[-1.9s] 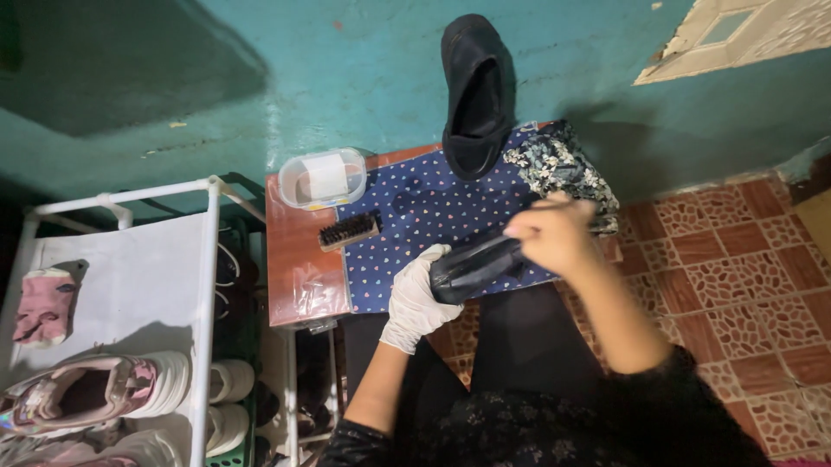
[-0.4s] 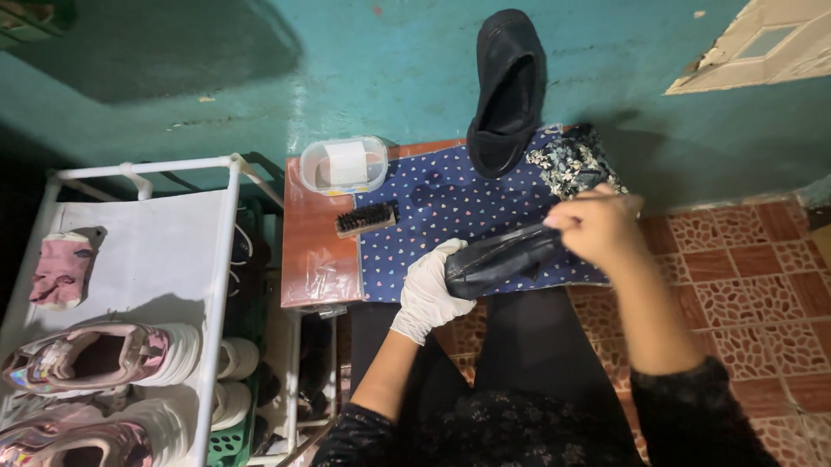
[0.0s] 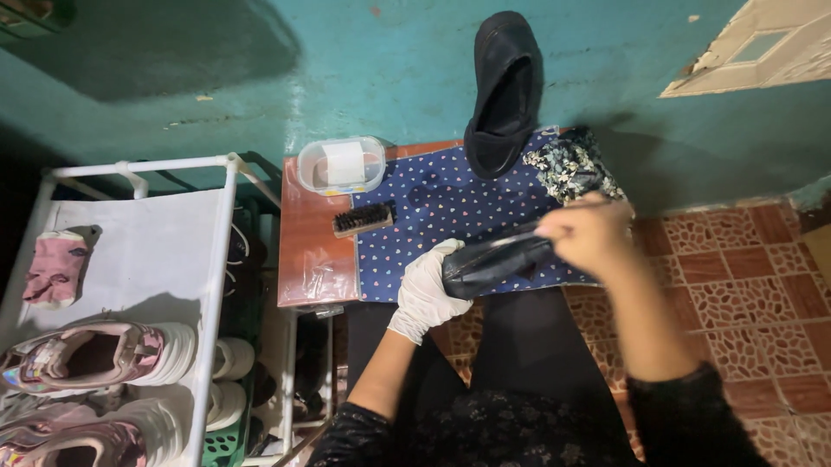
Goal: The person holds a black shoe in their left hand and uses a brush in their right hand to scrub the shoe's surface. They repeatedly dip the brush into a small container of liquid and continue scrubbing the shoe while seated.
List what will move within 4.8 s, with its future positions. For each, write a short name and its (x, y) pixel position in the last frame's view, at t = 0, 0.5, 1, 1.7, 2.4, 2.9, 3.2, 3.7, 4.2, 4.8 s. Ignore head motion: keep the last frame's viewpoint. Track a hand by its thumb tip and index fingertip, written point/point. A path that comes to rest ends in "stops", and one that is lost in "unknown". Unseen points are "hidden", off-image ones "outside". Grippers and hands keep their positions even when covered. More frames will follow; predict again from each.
thin black toothbrush: (532, 235) (529, 243) (513, 254) (556, 234) (622, 215) (551, 237) (541, 241) (588, 225) (608, 220) (521, 245)
right hand: (538, 230)/(540, 231) (540, 238)/(548, 244) (529, 246)/(532, 250) (588, 229)/(572, 247) (661, 217)/(627, 212) (581, 233)/(570, 238) (561, 241)/(551, 234) (605, 229)/(592, 231) (631, 218)/(612, 209) (534, 243)/(535, 244)

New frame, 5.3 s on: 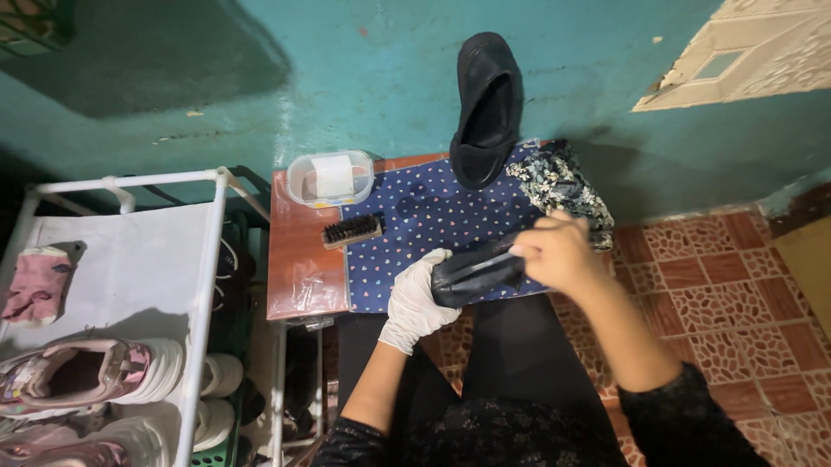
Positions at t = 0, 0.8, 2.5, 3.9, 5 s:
black leather shoe: (490, 269) (505, 262) (499, 259) (473, 230) (478, 255)
thin black toothbrush: (508, 254) (624, 229) hidden (604, 232) (569, 230)
left hand: (458, 310)/(449, 256) (460, 304)/(449, 252) (456, 310)/(448, 258) (442, 271)/(415, 234) (445, 297)/(428, 246)
right hand: (515, 249)/(520, 253) (637, 227)/(635, 226) (513, 359)/(498, 358) (630, 252)/(627, 243) (607, 260)/(615, 246)

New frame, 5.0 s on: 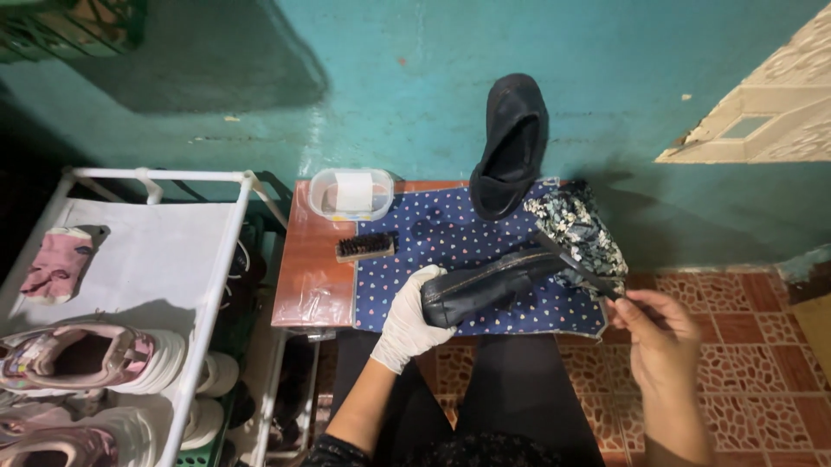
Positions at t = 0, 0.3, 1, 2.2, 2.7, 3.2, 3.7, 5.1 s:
thin black toothbrush: (584, 274) (588, 268) (623, 259) (569, 260) (582, 256) (584, 257) (561, 263) (580, 262)
right hand: (620, 308)/(629, 295) (629, 302)/(642, 290) (681, 273)/(677, 278) (658, 231)/(616, 250) (666, 227)/(631, 247) (670, 231)/(639, 249) (642, 232)/(606, 254) (665, 242)/(635, 253)

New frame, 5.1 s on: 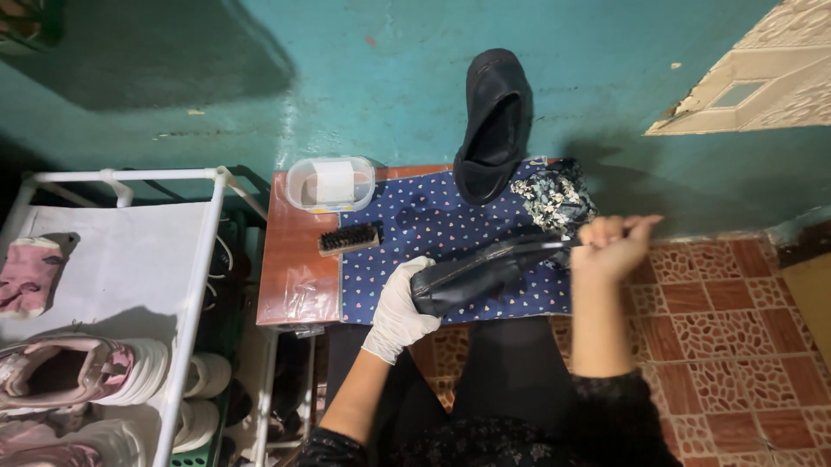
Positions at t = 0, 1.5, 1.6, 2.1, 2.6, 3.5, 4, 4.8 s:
thin black toothbrush: (571, 243) (559, 241) (577, 242) (588, 240) (588, 244) (613, 245) (585, 244) (603, 246)
right hand: (658, 219)/(628, 231) (638, 211)/(608, 226) (660, 214)/(629, 228) (685, 212)/(647, 227) (677, 217)/(637, 233) (693, 225)/(656, 232) (655, 220)/(619, 229) (675, 221)/(643, 230)

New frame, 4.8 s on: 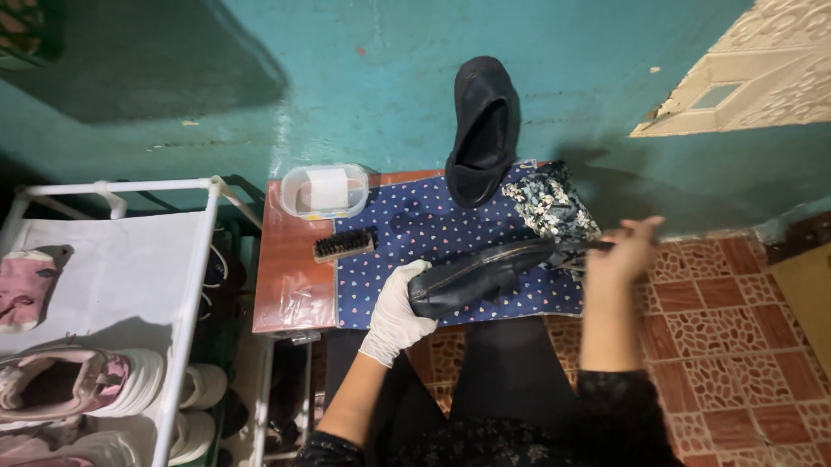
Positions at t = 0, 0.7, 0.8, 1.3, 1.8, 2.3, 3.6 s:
thin black toothbrush: (591, 245) (563, 247) (592, 242) (603, 245) (575, 246) (559, 241) (591, 242)
right hand: (658, 218)/(628, 228) (632, 208)/(599, 223) (663, 212)/(631, 226) (677, 218)/(641, 228) (640, 215)/(607, 230) (625, 210)/(593, 221) (659, 227)/(626, 231)

